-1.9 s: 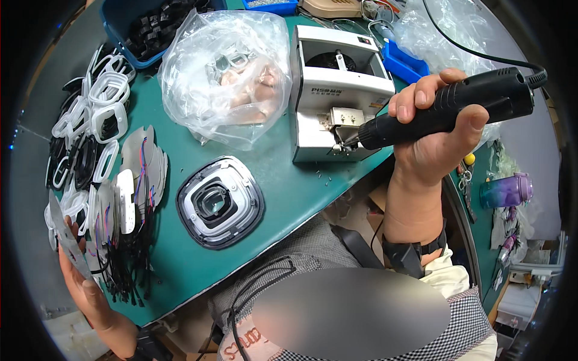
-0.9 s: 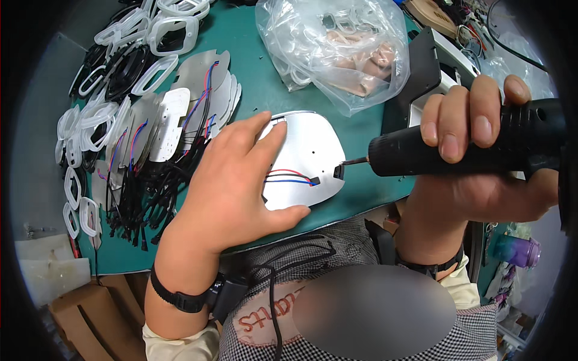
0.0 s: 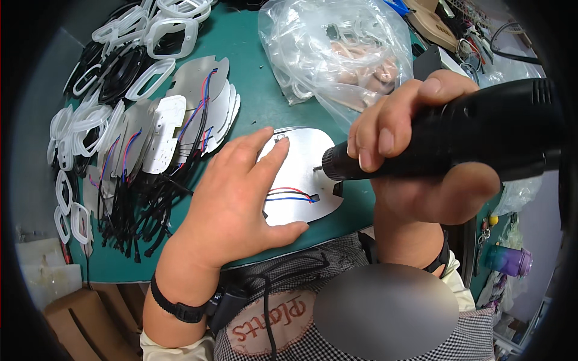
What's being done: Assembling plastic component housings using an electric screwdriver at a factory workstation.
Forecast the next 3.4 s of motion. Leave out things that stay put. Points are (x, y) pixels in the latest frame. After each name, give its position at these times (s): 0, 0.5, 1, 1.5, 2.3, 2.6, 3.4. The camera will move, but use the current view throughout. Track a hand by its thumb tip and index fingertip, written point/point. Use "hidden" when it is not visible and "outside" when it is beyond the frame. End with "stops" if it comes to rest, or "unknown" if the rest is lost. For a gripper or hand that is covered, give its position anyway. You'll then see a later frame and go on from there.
black electric screwdriver: (447, 134) (493, 159) (524, 185) (507, 185) (378, 164) (346, 175) (310, 210)
metal plate with wires: (300, 174) (303, 174) (316, 176) (304, 178) (290, 175) stops
left hand: (286, 222)/(286, 143) (282, 221)/(281, 143) (279, 219)/(282, 142) (282, 221)/(271, 135) (287, 220)/(254, 135) stops
right hand: (509, 197)/(401, 52) (553, 216)/(524, 105) (555, 214)/(536, 150) (557, 224)/(530, 135) (509, 273)/(374, 43) (460, 295)/(308, 60) (275, 335)/(281, 83)

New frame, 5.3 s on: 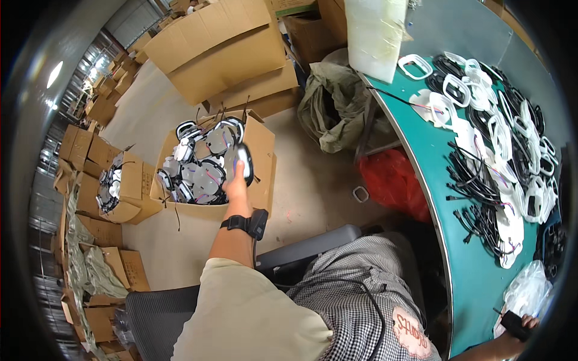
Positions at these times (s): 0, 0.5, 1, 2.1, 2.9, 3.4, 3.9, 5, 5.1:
black electric screwdriver: hidden hidden (501, 348) outside hidden (508, 345) (505, 349) outside outside
black plastic housing with white insert: (244, 165) (233, 171) (222, 177) hidden hidden hidden hidden hidden hidden
metal plate with wires: (237, 163) (229, 169) (220, 175) hidden hidden hidden hidden hidden hidden
black plastic housing: (525, 170) (525, 170) (525, 170) (525, 170) (525, 170) (525, 170) (517, 167) (482, 301) (482, 302)
left hand: (240, 163)/(231, 178) (174, 138)/(169, 159) (258, 145)/(251, 143) (472, 300)/(481, 301) (481, 286)/(489, 283) (524, 208)/(527, 198) (520, 174)/(513, 157) (465, 305)/(479, 298) (466, 306)/(480, 299)

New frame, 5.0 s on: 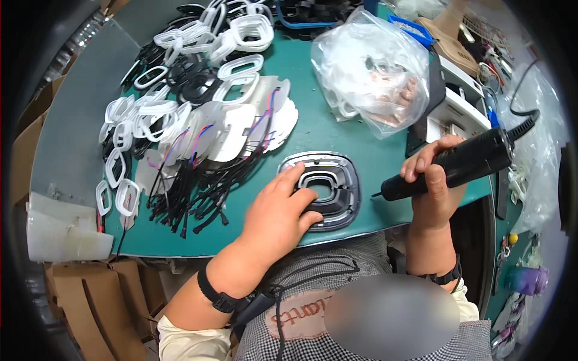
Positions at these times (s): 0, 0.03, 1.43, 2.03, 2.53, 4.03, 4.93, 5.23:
black electric screwdriver: (449, 167) (448, 166) (445, 164) (446, 166) (447, 163) (498, 175) (509, 156) (470, 167)
black plastic housing: (319, 190) (318, 191) (319, 193) (319, 193) (321, 191) (323, 190) (333, 189) (338, 189)
white plastic ring insert: (237, 89) (237, 89) (270, 141) (313, 191) (321, 189) (322, 188) (332, 188) (336, 187)
left hand: (316, 218)/(313, 195) (316, 219)/(313, 194) (228, 156)/(247, 151) (314, 223)/(329, 215) (316, 216)/(302, 166) (306, 219)/(302, 163) (314, 219)/(312, 163) (320, 215)/(316, 162)
right hand: (432, 170)/(442, 137) (430, 167)/(441, 137) (424, 156)/(438, 140) (429, 156)/(440, 139) (432, 151)/(441, 134) (538, 189)/(525, 140) (538, 165)/(513, 127) (519, 229)/(484, 127)

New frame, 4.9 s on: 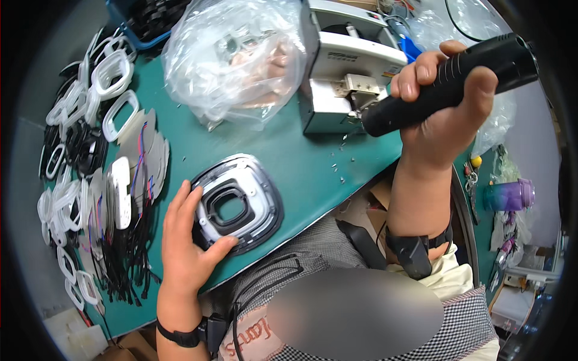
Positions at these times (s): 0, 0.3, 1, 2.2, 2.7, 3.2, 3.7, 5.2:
black electric screwdriver: (447, 86) (371, 138) (254, 142) (456, 93) (452, 142) (450, 155) (411, 214) (203, 207)
black plastic housing: (233, 206) (238, 203) (236, 205) (237, 203) (235, 205) (236, 204) (215, 218) (233, 206)
white plastic ring insert: (233, 204) (237, 201) (235, 203) (235, 201) (233, 204) (234, 202) (214, 216) (232, 205)
left hand: (231, 242)/(199, 189) (235, 236)/(203, 185) (238, 236)/(204, 186) (234, 239)/(201, 186) (235, 236)/(202, 186) (233, 235)/(200, 184) (263, 247)/(267, 226) (235, 234)/(197, 192)
right hand: (501, 90)/(440, 43) (494, 217)/(372, 58) (231, 236)/(218, 89) (506, 86)/(447, 45) (497, 168)/(445, 94) (480, 172)/(453, 113) (530, 265)/(493, 137) (318, 270)/(154, 150)

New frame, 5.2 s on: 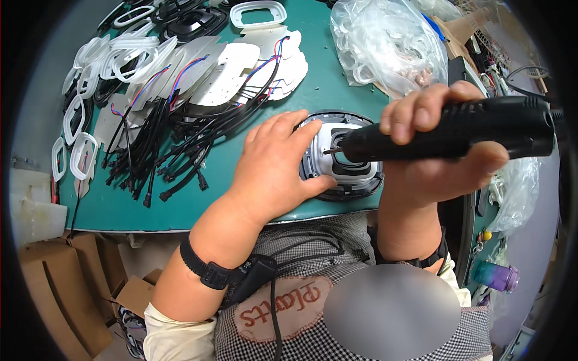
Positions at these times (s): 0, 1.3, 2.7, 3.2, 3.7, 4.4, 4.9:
black electric screwdriver: (447, 132) (465, 156) (444, 143) (467, 154) (461, 146) (431, 129) (441, 138)
left hand: (321, 182)/(316, 123) (319, 164)/(319, 134) (317, 178)/(312, 124) (334, 167)/(338, 169) (323, 177)/(325, 147) (315, 182)/(314, 131) (315, 182)/(314, 136)
right hand: (511, 185)/(460, 83) (538, 200)/(509, 112) (514, 199)/(478, 104) (540, 194)/(512, 112) (537, 190)/(501, 100) (504, 193)/(448, 76) (505, 206)/(459, 91)

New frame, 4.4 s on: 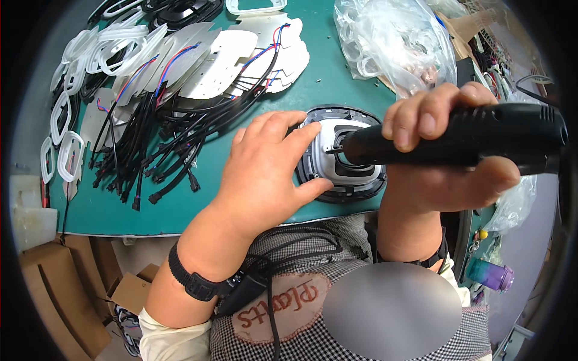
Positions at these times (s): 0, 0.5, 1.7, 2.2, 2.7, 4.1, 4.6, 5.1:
black electric screwdriver: (452, 137) (461, 148) (483, 165) (461, 150) (446, 137) (494, 195) (501, 186) (504, 202)
black plastic housing: (341, 153) (343, 153) (347, 153) (344, 154) (343, 154) (340, 152) (353, 153) (353, 153)
left hand: (315, 182)/(315, 127) (315, 182)/(315, 133) (348, 189)/(339, 179) (315, 182)/(312, 124) (316, 184)/(313, 126) (300, 177)/(311, 124) (352, 193)/(355, 149) (370, 187)/(363, 194)
right hand: (517, 211)/(476, 84) (516, 224)/(484, 100) (549, 204)/(527, 120) (532, 227)/(512, 104) (532, 216)/(488, 81) (506, 202)/(497, 176) (539, 222)/(537, 168) (542, 238)/(540, 179)

